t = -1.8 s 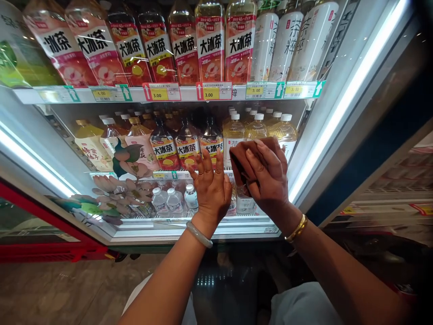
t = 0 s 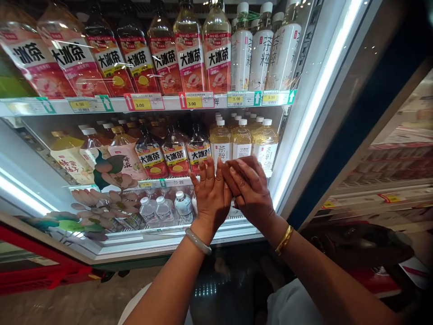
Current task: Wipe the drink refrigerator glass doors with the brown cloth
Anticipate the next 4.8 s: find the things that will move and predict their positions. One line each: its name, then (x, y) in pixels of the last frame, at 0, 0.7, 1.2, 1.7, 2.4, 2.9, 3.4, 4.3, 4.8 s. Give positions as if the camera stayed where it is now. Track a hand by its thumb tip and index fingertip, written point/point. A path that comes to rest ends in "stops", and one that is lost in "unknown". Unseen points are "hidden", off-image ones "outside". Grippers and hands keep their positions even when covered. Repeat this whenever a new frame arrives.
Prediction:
brown cloth: (237, 177) (243, 181) (239, 180) (241, 181) (251, 169) (255, 169) (249, 181) (245, 166) (246, 175)
left hand: (224, 183)/(219, 160) (224, 184)/(220, 160) (225, 183)/(220, 160) (226, 181)/(221, 160) (235, 179)/(233, 157) (235, 180)/(235, 157) (237, 178)/(236, 157) (234, 180)/(233, 159) (234, 181)/(234, 158)
right hand: (238, 185)/(236, 168) (245, 189)/(239, 175) (240, 189)/(235, 174) (245, 186)/(237, 172) (254, 180)/(254, 160) (257, 179)/(258, 159) (252, 188)/(247, 173) (245, 177)/(240, 159) (244, 184)/(243, 167)

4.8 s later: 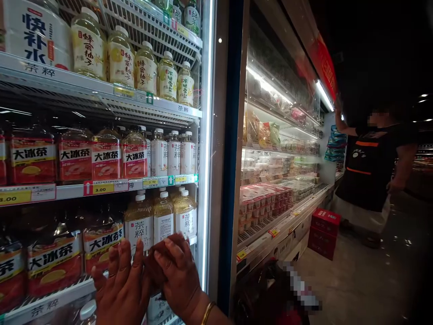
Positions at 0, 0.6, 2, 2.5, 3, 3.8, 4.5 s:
brown cloth: (161, 258) (163, 259) (167, 256) (165, 251) (168, 247) (167, 252) (179, 248)
left hand: (144, 272)/(141, 247) (149, 266)/(142, 243) (158, 262)/(152, 240) (156, 264)/(151, 240) (159, 263)/(152, 240) (159, 263)/(151, 241) (163, 260)/(159, 237)
right hand: (160, 270)/(155, 250) (170, 267)/(161, 251) (170, 268)/(162, 250) (169, 264)/(162, 244) (170, 260)/(164, 240) (169, 264)/(162, 246) (185, 255)/(177, 240)

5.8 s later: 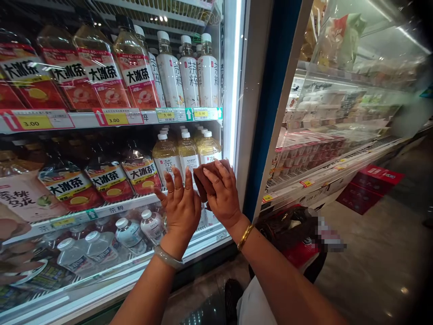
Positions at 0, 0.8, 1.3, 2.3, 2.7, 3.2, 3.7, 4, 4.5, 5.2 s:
brown cloth: (206, 180) (203, 188) (200, 184) (196, 181) (204, 185) (205, 188) (205, 191) (196, 191) (197, 187) (180, 192)
left hand: (194, 191)/(188, 171) (196, 193)/(188, 173) (197, 196)/(188, 177) (195, 199)/(187, 180) (191, 203)/(184, 184) (190, 204)/(185, 185) (189, 205)/(184, 188) (187, 208)/(181, 191) (186, 209)/(180, 190) (174, 211)/(163, 191)
right hand: (210, 186)/(203, 172) (207, 196)/(197, 184) (203, 195)/(196, 180) (198, 195)/(192, 181) (206, 194)/(198, 181) (209, 197)/(200, 185) (211, 196)/(201, 186) (200, 198)/(191, 186) (202, 193)/(193, 180) (186, 202)/(173, 186)

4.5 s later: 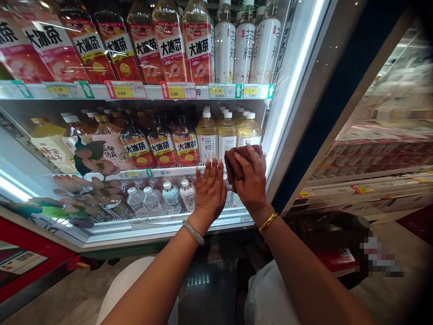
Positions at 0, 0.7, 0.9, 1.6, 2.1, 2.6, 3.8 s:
brown cloth: (237, 163) (222, 165) (215, 174) (207, 175) (192, 175) (182, 173) (157, 172)
left hand: (222, 183)/(221, 163) (212, 182)/(207, 161) (205, 182)/(200, 161) (197, 183)/(191, 162) (187, 185)/(179, 162) (177, 183)/(167, 162) (147, 179)/(130, 157)
right hand: (240, 171)/(235, 155) (224, 175)/(217, 158) (220, 182)/(210, 169) (211, 184)/(200, 171) (197, 185)/(184, 170) (190, 185)/(175, 169) (159, 184)/(142, 172)

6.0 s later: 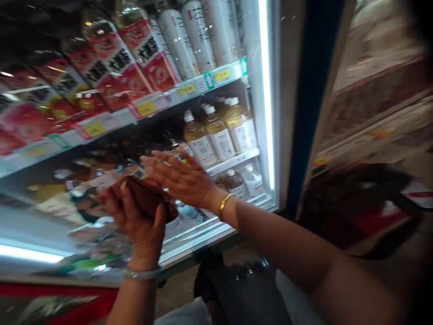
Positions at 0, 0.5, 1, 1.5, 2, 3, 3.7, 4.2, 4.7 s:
brown cloth: (143, 199) (126, 202) (129, 191) (109, 189) (128, 187) (134, 168) (164, 173) (161, 173) (134, 174)
left hand: (162, 203)/(121, 189) (149, 204)/(108, 191) (158, 195)/(117, 177) (139, 192)/(87, 176) (159, 191)/(113, 176) (160, 176)/(113, 154) (180, 179)/(141, 161) (184, 178)/(138, 163) (167, 175)/(106, 166)
right hand: (166, 182)/(143, 172) (165, 184)/(138, 173) (164, 185)/(138, 174) (162, 183)/(147, 163) (165, 183)/(148, 163) (174, 174)/(158, 155) (183, 167)/(163, 150) (183, 167)/(163, 150) (184, 165)/(166, 147)

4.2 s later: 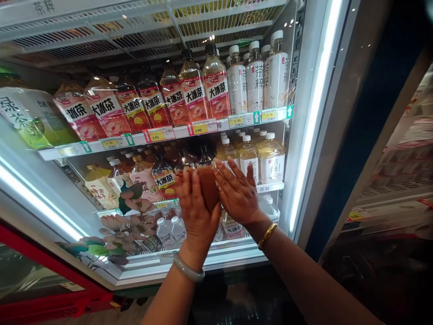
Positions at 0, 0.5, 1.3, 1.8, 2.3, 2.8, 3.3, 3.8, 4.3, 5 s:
brown cloth: (204, 187) (184, 182) (214, 184) (218, 185) (229, 179) (233, 179) (228, 177) (223, 173) (215, 169) (243, 175)
left hand: (218, 196)/(193, 176) (204, 188)/(172, 172) (220, 195)/(216, 173) (223, 196)/(220, 174) (233, 192)/(236, 168) (237, 190)/(234, 165) (235, 189)/(232, 164) (230, 187)/(225, 159) (220, 180)/(210, 151) (243, 188)/(244, 160)
right hand: (221, 186)/(212, 168) (223, 184)/(215, 166) (229, 182)/(220, 164) (232, 183)/(221, 165) (244, 177)/(240, 155) (246, 174)/(240, 155) (246, 174)/(241, 153) (246, 175)/(240, 155) (246, 175)/(240, 154) (254, 171)/(247, 150)

